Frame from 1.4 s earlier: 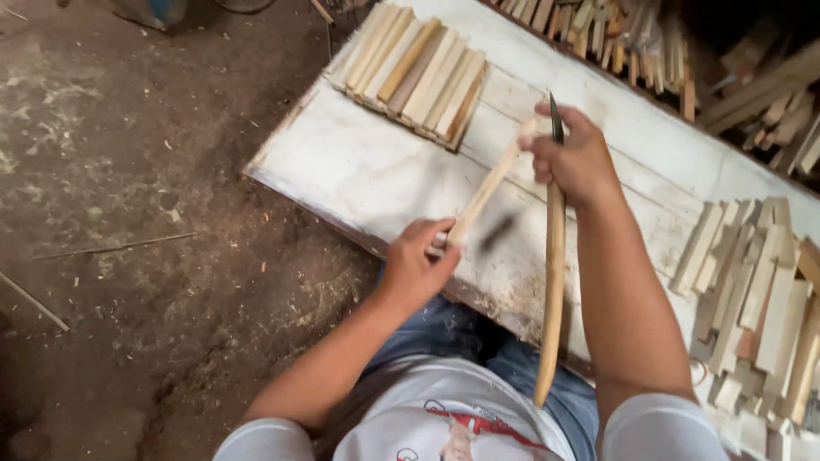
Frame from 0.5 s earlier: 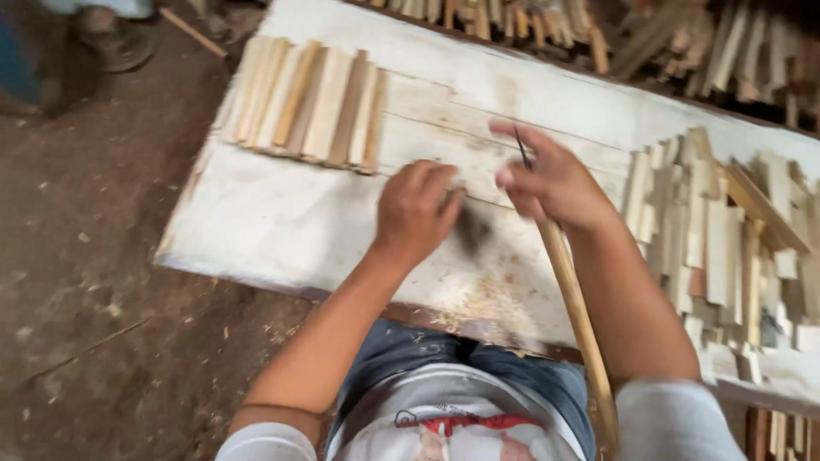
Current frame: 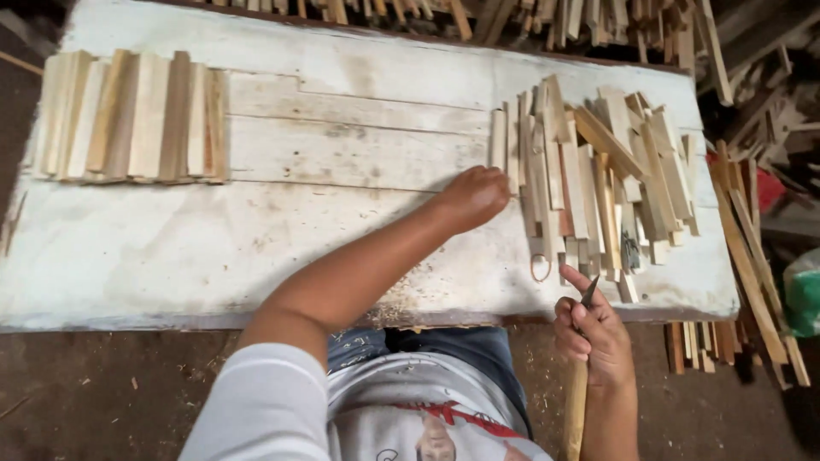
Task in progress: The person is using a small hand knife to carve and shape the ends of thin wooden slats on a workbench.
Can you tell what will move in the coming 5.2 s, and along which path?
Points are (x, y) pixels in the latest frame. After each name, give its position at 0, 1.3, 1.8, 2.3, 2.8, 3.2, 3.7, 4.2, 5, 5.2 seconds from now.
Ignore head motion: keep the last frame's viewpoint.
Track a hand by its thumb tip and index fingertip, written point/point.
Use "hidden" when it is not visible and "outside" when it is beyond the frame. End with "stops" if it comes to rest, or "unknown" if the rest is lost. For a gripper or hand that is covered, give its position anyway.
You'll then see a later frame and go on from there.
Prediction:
knife with long wooden handle: (578, 378) (447, 406) (453, 400) (425, 411) (423, 406) (437, 381) (419, 402) (420, 402) (442, 373) (422, 385)
pale wooden slat: (512, 151) (379, 326) (382, 335) (366, 326) (360, 328) (352, 342) (345, 329) (346, 325) (322, 374) (298, 330)
left hand: (496, 202)/(493, 200) (379, 327)/(371, 309) (386, 339)/(378, 317) (371, 330)/(368, 315) (364, 329)/(359, 323) (351, 333)/(371, 332) (357, 325)/(356, 336) (340, 324)/(350, 317) (290, 324)/(321, 372) (198, 310)/(238, 332)
right hand: (576, 309)/(565, 270) (410, 334)/(393, 297) (420, 323)/(403, 298) (383, 351)/(367, 312) (381, 349)/(361, 316) (405, 315)/(388, 289) (374, 345)/(355, 311) (374, 347)/(353, 306) (408, 302)/(393, 276) (377, 341)/(361, 313)

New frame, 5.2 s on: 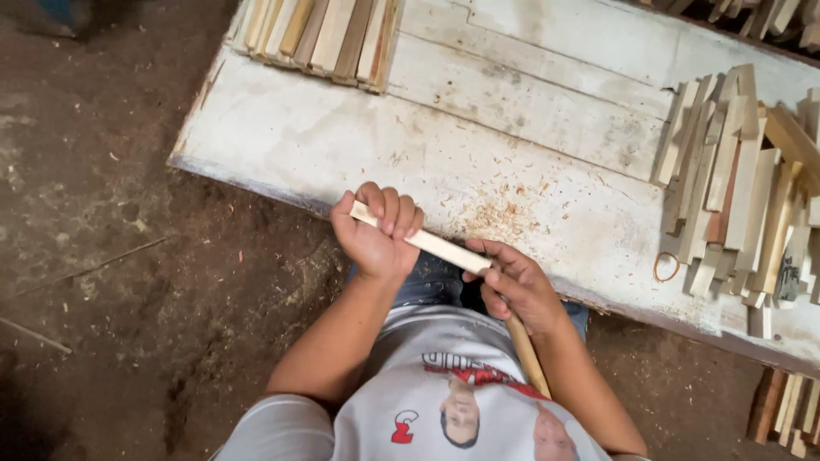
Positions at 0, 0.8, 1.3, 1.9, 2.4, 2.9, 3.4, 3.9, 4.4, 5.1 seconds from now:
knife with long wooden handle: (516, 328) (557, 327) (528, 339) (526, 333) (515, 339) (528, 329) (511, 338) (517, 332) (508, 338) (508, 336)
pale wooden slat: (420, 238) (476, 240) (480, 248) (464, 249) (465, 250) (456, 247) (459, 249) (460, 260) (458, 252) (453, 250)
left hand: (348, 189)/(374, 220) (484, 250)/(490, 243) (479, 262)/(483, 226) (464, 250)/(476, 256) (468, 249)/(463, 266) (452, 247)/(462, 255) (454, 248)/(457, 256) (459, 262)/(466, 278) (458, 251)/(457, 264) (442, 246)/(449, 272)
right hand: (485, 273)/(473, 245) (542, 255)/(525, 219) (499, 272)/(491, 235) (505, 268)/(488, 233) (483, 275)/(474, 241) (505, 255)/(494, 227) (476, 277)/(465, 239) (488, 263)/(477, 243) (475, 279)/(465, 242) (473, 275)/(458, 239)

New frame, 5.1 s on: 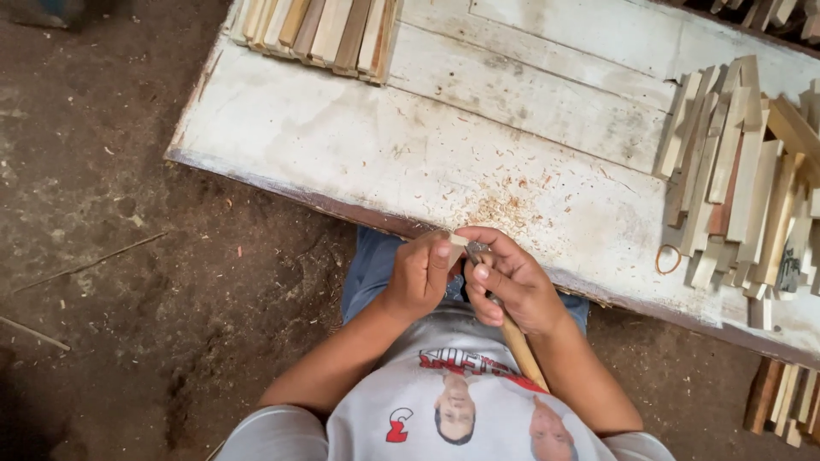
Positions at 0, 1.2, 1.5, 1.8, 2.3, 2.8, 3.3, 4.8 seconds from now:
knife with long wooden handle: (510, 330) (507, 184) (439, 69) (412, 61) (621, 293) (701, 384) (644, 354) (514, 338)
pale wooden slat: (455, 245) (406, 124) (343, 12) outside (314, 13) stops
tan wooden slat: hidden hidden hidden hidden hidden (714, 183) (583, 186) (455, 243)
left hand: (444, 240)/(451, 267) (403, 169)/(390, 144) (330, 69)/(319, 55) (318, 38)/(305, 29) (572, 168)/(585, 153) (704, 213)/(683, 218) (598, 180)/(602, 169) (458, 241)/(457, 258)
right hand: (475, 269)/(460, 234) (436, 77)/(437, 47) outside outside (622, 198)/(618, 159) (754, 306)/(745, 272) (670, 274)/(664, 235) (478, 272)/(465, 234)

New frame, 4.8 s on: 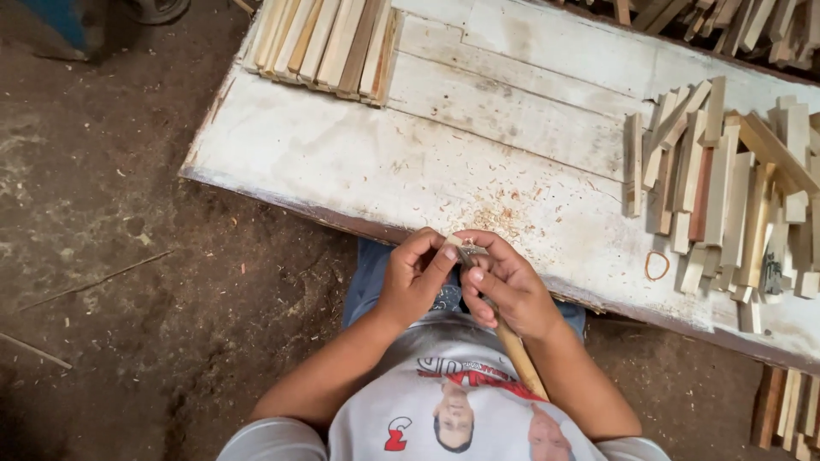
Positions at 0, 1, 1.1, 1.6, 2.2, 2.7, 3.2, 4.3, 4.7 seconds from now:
knife with long wooden handle: (507, 336) (498, 332) (498, 332) (498, 328) (517, 318) (504, 324) (515, 316) (530, 320) (516, 324)
tan wooden slat: (450, 247) (444, 249) (442, 249) (441, 243) (416, 258) (402, 265) (441, 306) (460, 248) (460, 244)
left hand: (452, 245)/(452, 261) (443, 248)/(448, 249) (440, 249)/(445, 253) (431, 240)/(448, 258) (351, 209)/(402, 253) (332, 234)/(356, 252) (482, 273)/(476, 281) (474, 255)/(470, 237) (469, 249)/(466, 230)
right hand: (472, 273)/(459, 238) (460, 272)/(448, 240) (462, 272)/(449, 241) (464, 268)/(450, 235) (487, 245)/(475, 214) (462, 278)/(454, 253) (467, 254)/(467, 215) (508, 245)/(495, 216) (486, 253)/(473, 230)

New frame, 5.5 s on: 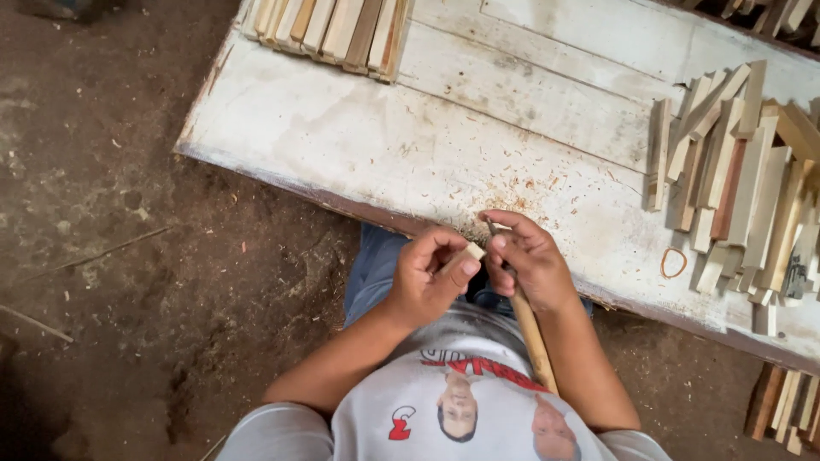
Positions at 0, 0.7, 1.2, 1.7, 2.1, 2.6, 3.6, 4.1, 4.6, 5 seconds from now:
knife with long wooden handle: (525, 318) (513, 324) (524, 319) (513, 321) (511, 320) (539, 308) (424, 60) (586, 251) (688, 381) (611, 339)
tan wooden slat: (468, 257) (461, 239) (471, 252) (463, 233) (458, 234) (437, 256) outside (346, 4) stops
light brown wooden slat: (657, 155) (657, 155) (657, 155) (657, 155) (657, 155) (657, 155) (657, 155) (657, 155) (662, 146) (574, 205)
left hand: (472, 256)/(464, 244) (460, 239)/(463, 239) (474, 253)/(476, 249) (453, 229)/(468, 242) (449, 229)/(464, 247) (423, 246)/(451, 270) (342, 43)/(337, 39) (514, 142)/(526, 120) (677, 198)/(676, 194) (577, 216)/(583, 184)
right hand: (499, 247)/(488, 220) (478, 260)/(468, 229) (497, 244)/(488, 219) (483, 257)/(472, 225) (482, 254)/(469, 230) (520, 228)/(511, 201) outside (550, 152)/(544, 108) (759, 310)/(741, 271) (604, 260)/(609, 204)

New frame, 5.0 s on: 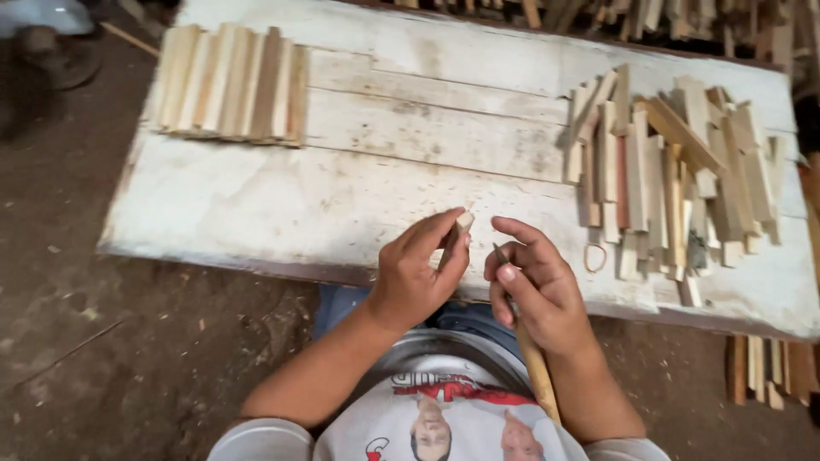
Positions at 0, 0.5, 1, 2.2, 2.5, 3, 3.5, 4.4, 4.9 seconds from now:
knife with long wooden handle: (528, 346) (485, 345) (500, 343) (489, 344) (464, 360) (460, 362) (477, 343) (473, 344) (469, 341)
light brown wooden slat: (459, 230) (430, 250) (440, 277) (401, 282) (400, 280) (405, 283) (401, 298) (363, 295) (399, 279)
left hand: (468, 238)/(463, 209) (431, 259)/(433, 235) (442, 283)/(444, 261) (401, 283)/(412, 271) (397, 281)/(403, 268) (409, 288)/(401, 278) (406, 299)/(409, 298) (293, 274)/(328, 294) (406, 286)/(406, 265)
right hand: (506, 272)/(499, 220) (450, 272)/(441, 232) (471, 254)/(458, 230) (463, 273)/(450, 245) (426, 299)/(411, 257) (420, 302)/(405, 270) (446, 272)/(431, 250) (430, 286)/(422, 265) (435, 272)/(426, 245)

